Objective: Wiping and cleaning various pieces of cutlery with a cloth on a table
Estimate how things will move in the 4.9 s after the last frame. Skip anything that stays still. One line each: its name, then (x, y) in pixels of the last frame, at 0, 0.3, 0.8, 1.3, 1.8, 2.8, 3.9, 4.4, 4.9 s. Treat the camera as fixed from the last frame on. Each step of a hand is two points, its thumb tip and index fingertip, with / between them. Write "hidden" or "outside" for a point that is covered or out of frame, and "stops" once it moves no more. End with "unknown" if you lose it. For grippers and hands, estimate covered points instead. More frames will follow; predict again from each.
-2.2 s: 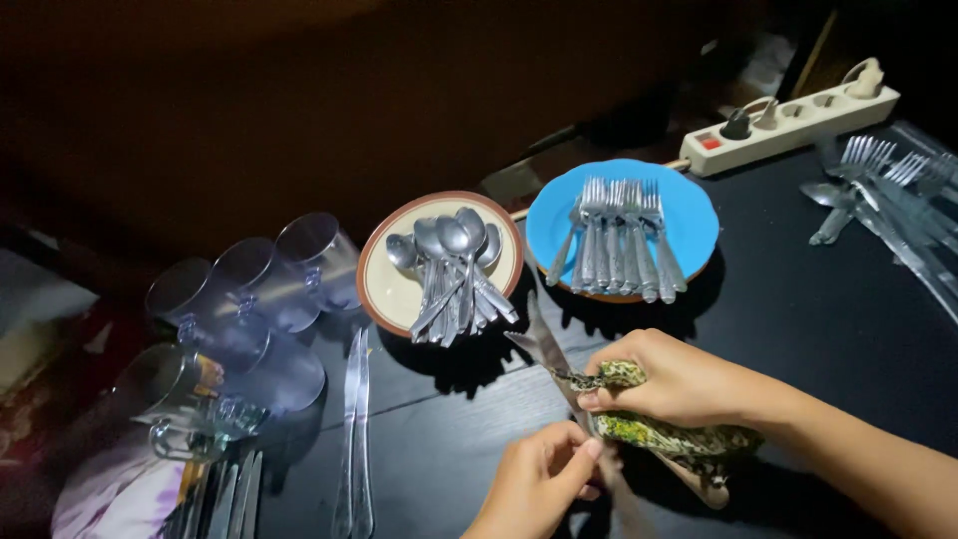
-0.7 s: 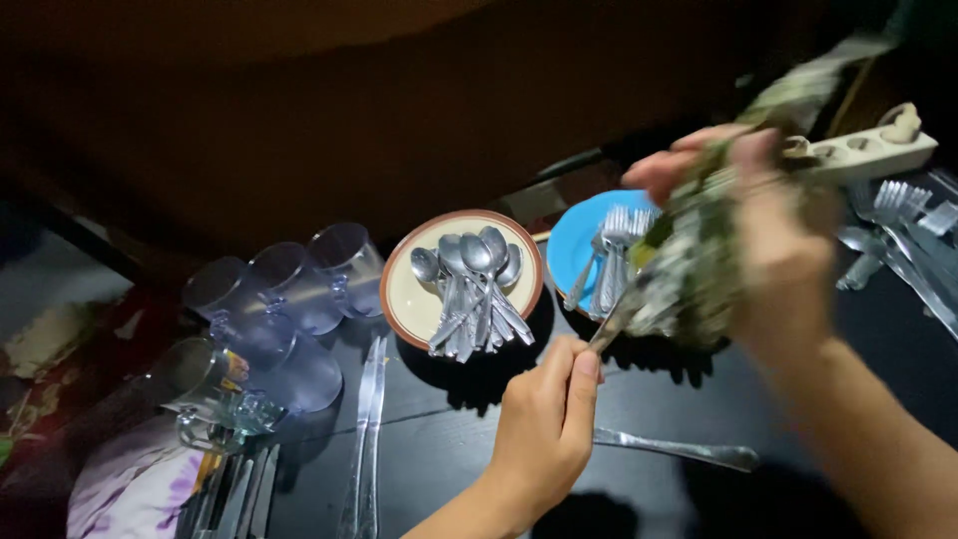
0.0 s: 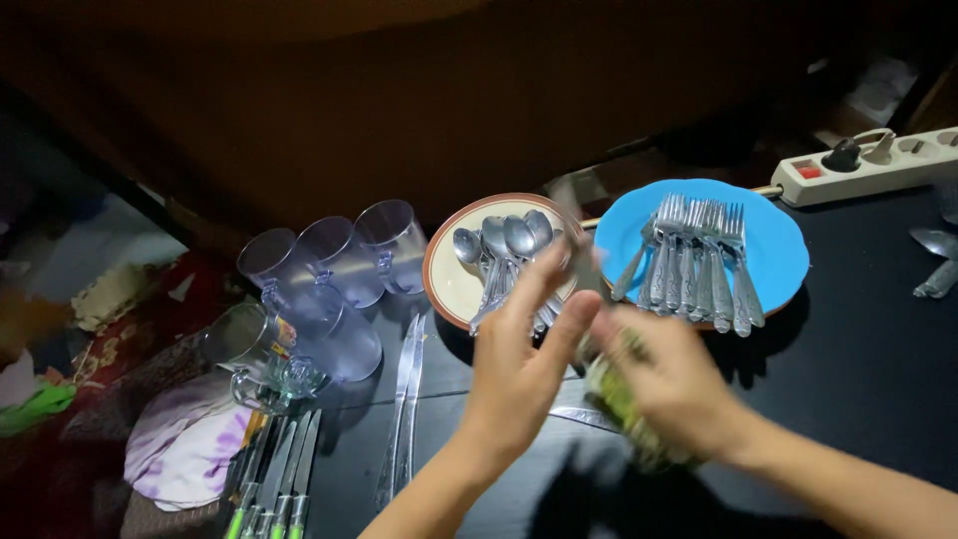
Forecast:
green patterned cloth: (629, 397) (589, 449) outside (461, 501) (790, 433) (682, 321) (743, 282) (660, 424) (637, 425)
steel table knife: (587, 277) (511, 330) (420, 418) (391, 389) (397, 377) (379, 419) stops
steel table knife: (596, 421) (596, 421) (596, 421) (596, 421) (642, 436) (612, 205) (693, 339) (696, 303) (678, 321)
left hand: (574, 290)/(569, 248) (488, 276)/(534, 274) (399, 344)/(419, 332) (418, 397)/(410, 371) (413, 416)/(406, 381) (617, 328)/(634, 335) (659, 421)/(657, 440) (666, 426)/(670, 399) (607, 427)/(603, 390)
right hand: (598, 323)/(602, 357) (546, 403)/(564, 413) (442, 494)/(503, 502) (409, 451)/(433, 465) (699, 468)/(708, 421) (619, 268)/(628, 246) (790, 190)/(770, 198) (656, 380)/(625, 392) (647, 393)/(643, 414)

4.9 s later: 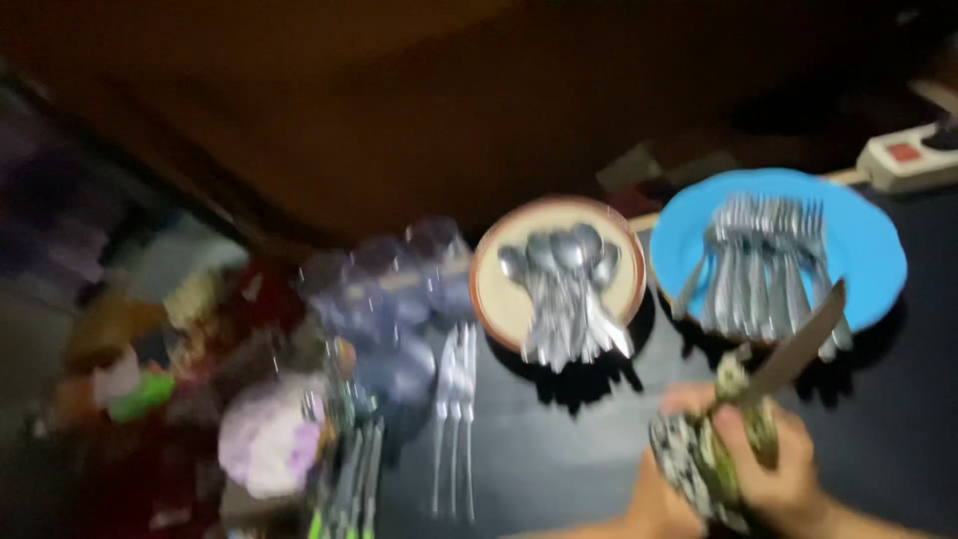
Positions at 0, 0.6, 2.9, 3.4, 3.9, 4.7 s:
green patterned cloth: (711, 449) (679, 450) outside outside (767, 456) (655, 401)
steel table knife: (763, 377) (600, 381) hidden hidden (459, 439) (459, 439)
steel table knife: hidden hidden hidden outside (685, 364) (660, 333)
left hand: (679, 454)/(673, 412) (607, 390)/(667, 363) unknown
right hand: (722, 417)/(717, 438) (677, 453)/(671, 425) outside outside (688, 427)/(699, 424) (631, 357)/(615, 354)

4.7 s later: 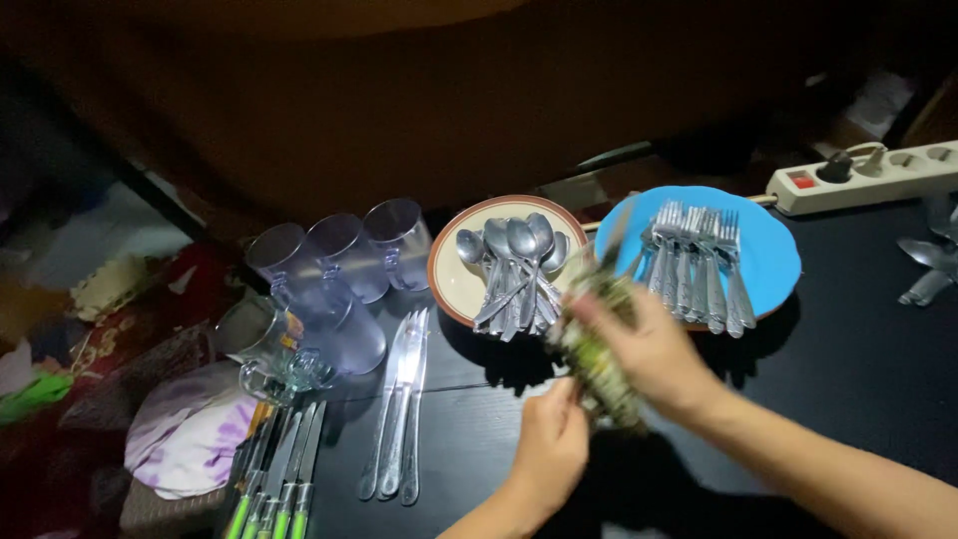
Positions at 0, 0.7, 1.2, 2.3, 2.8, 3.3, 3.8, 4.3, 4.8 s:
green patterned cloth: (596, 347) (617, 338) (578, 442) hidden outside outside outside outside (805, 380)
steel table knife: (602, 292) (636, 264) (484, 342) (407, 406) hidden hidden hidden hidden hidden
steel table knife: hidden hidden hidden hidden hidden hidden outside outside (751, 328)
left hand: (570, 410)/(566, 422) (569, 389)/(575, 394) (467, 313)/(484, 296) (413, 357)/(401, 340) (422, 364)/(406, 344) (434, 378)/(434, 365) (451, 381)/(455, 370) (492, 397)/(499, 379) (670, 418)/(692, 408)
right hand: (577, 305)/(561, 309) (584, 302)/(582, 317) (523, 410)/(555, 422) unknown

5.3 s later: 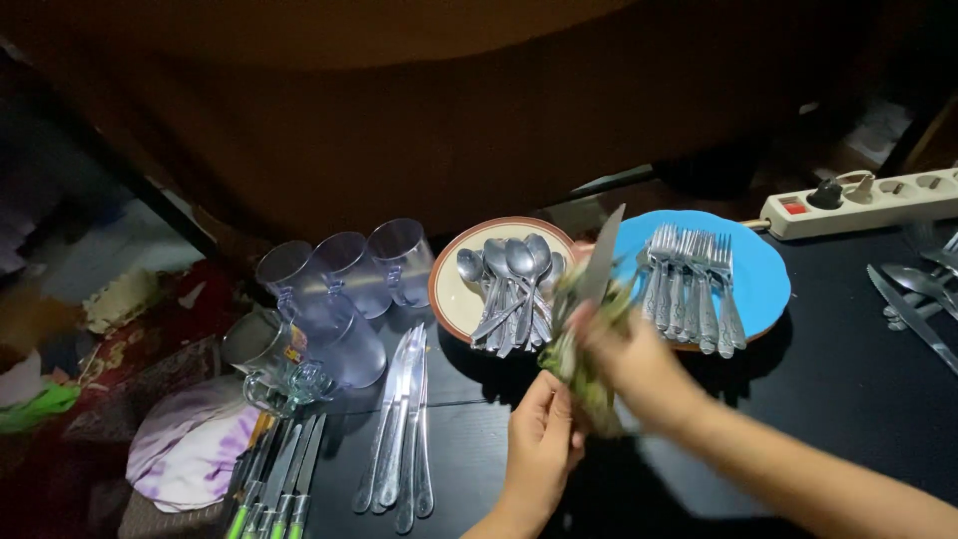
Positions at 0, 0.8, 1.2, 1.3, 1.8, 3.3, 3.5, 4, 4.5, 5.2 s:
green patterned cloth: (591, 352) (738, 234) (612, 352) (629, 353) (577, 445) outside outside (669, 261) (652, 265) (613, 314)
steel table knife: (588, 299) (624, 316) (621, 261) (603, 251) (511, 346) (415, 376) hidden hidden hidden hidden
steel table knife: hidden hidden hidden hidden hidden outside outside (617, 296) (627, 323) (610, 253)
left hand: (564, 390)/(578, 384) (576, 392)/(585, 415) (548, 387)/(555, 388) (529, 368)/(529, 336) (508, 355)/(546, 365) (448, 396)/(446, 376) (577, 434)/(589, 416) (613, 350)/(626, 384) (625, 348)/(626, 390) (592, 323)/(600, 369)
right hand: (574, 315)/(563, 291) (770, 172)/(727, 170) (585, 316)/(585, 327) (585, 317)/(582, 333) (523, 412)/(540, 421) outside (954, 315)/outside (700, 185)/(636, 208) (623, 248)/(608, 255) (595, 302)/(591, 300)

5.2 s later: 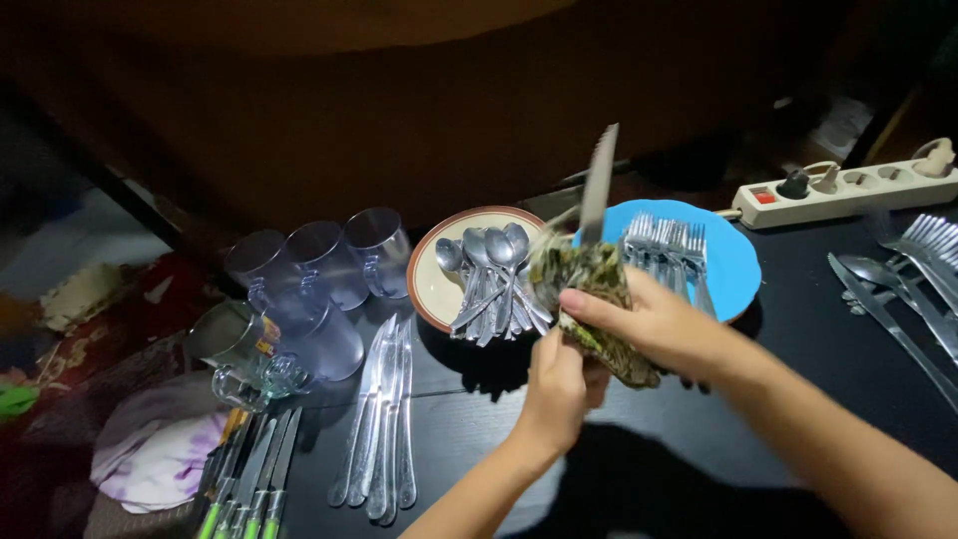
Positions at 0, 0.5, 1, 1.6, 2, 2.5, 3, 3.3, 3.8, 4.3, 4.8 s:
green patterned cloth: (591, 299) (576, 384) (563, 414) (688, 291) outside outside (929, 340) (821, 332) (613, 295) (650, 282) (601, 322)
steel table knife: (588, 240) (523, 296) (452, 300) (381, 420) (384, 346) (381, 353) hidden hidden hidden hidden hidden
steel table knife: hidden hidden hidden hidden hidden hidden hidden (792, 268) (614, 259) (619, 324) (613, 249)
left hand: (571, 310)/(578, 355) (542, 273)/(544, 250) (417, 247)/(423, 260) (395, 341)/(394, 352) (409, 367)/(387, 339) (397, 372)/(378, 351) (472, 440)/(458, 417) (668, 417)/(669, 379) (601, 365)/(607, 387) (607, 383)/(607, 401) (581, 375)/(588, 397)
right hand: (574, 288)/(570, 286) (534, 351)/(541, 371) (525, 392)/(552, 408) (662, 275)/(661, 281) (950, 145)/outside outside unknown

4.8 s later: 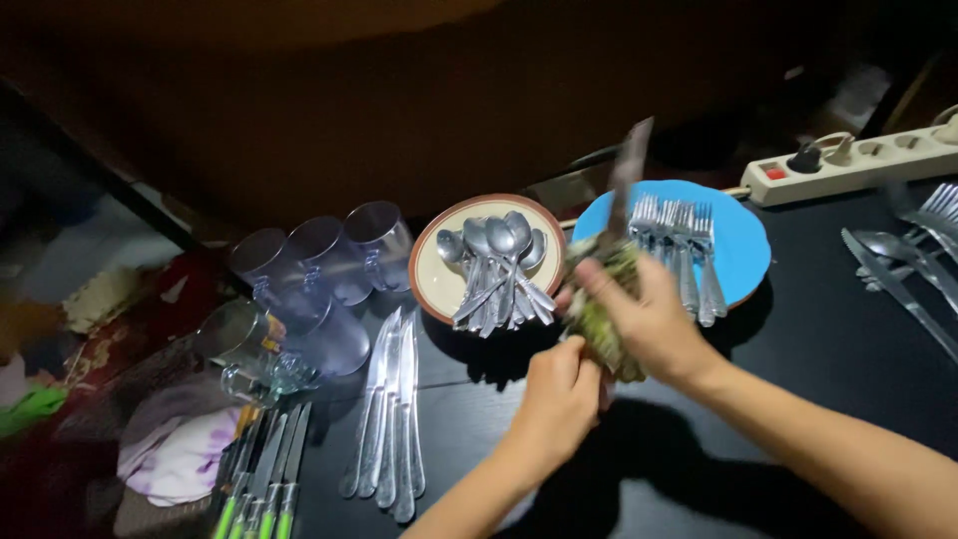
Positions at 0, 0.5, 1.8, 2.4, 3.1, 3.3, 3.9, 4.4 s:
green patterned cloth: (606, 307) (570, 393) outside outside outside (916, 326) (751, 306) (656, 225)
steel table knife: (617, 232) (499, 295) (383, 374) hidden hidden hidden hidden hidden
steel fork: hidden hidden hidden (945, 245) (936, 218) (859, 305) (706, 236) (636, 274)
pair of steel forks: hidden hidden hidden hidden outside (885, 326) (843, 390) (843, 390)
left hand: (588, 362)/(595, 383) (488, 257)/(520, 254) (382, 390)/(368, 367) (471, 390)/(471, 367) (515, 407)/(519, 385) (539, 417)/(541, 396) (692, 349)/(679, 347) (638, 303)/(639, 348)
right hand: (582, 270)/(575, 271) (527, 364)/(543, 377) outside (928, 239)/outside (932, 242)/outside (861, 316)/(892, 318) (705, 280)/(704, 297) (669, 177)/(634, 195)

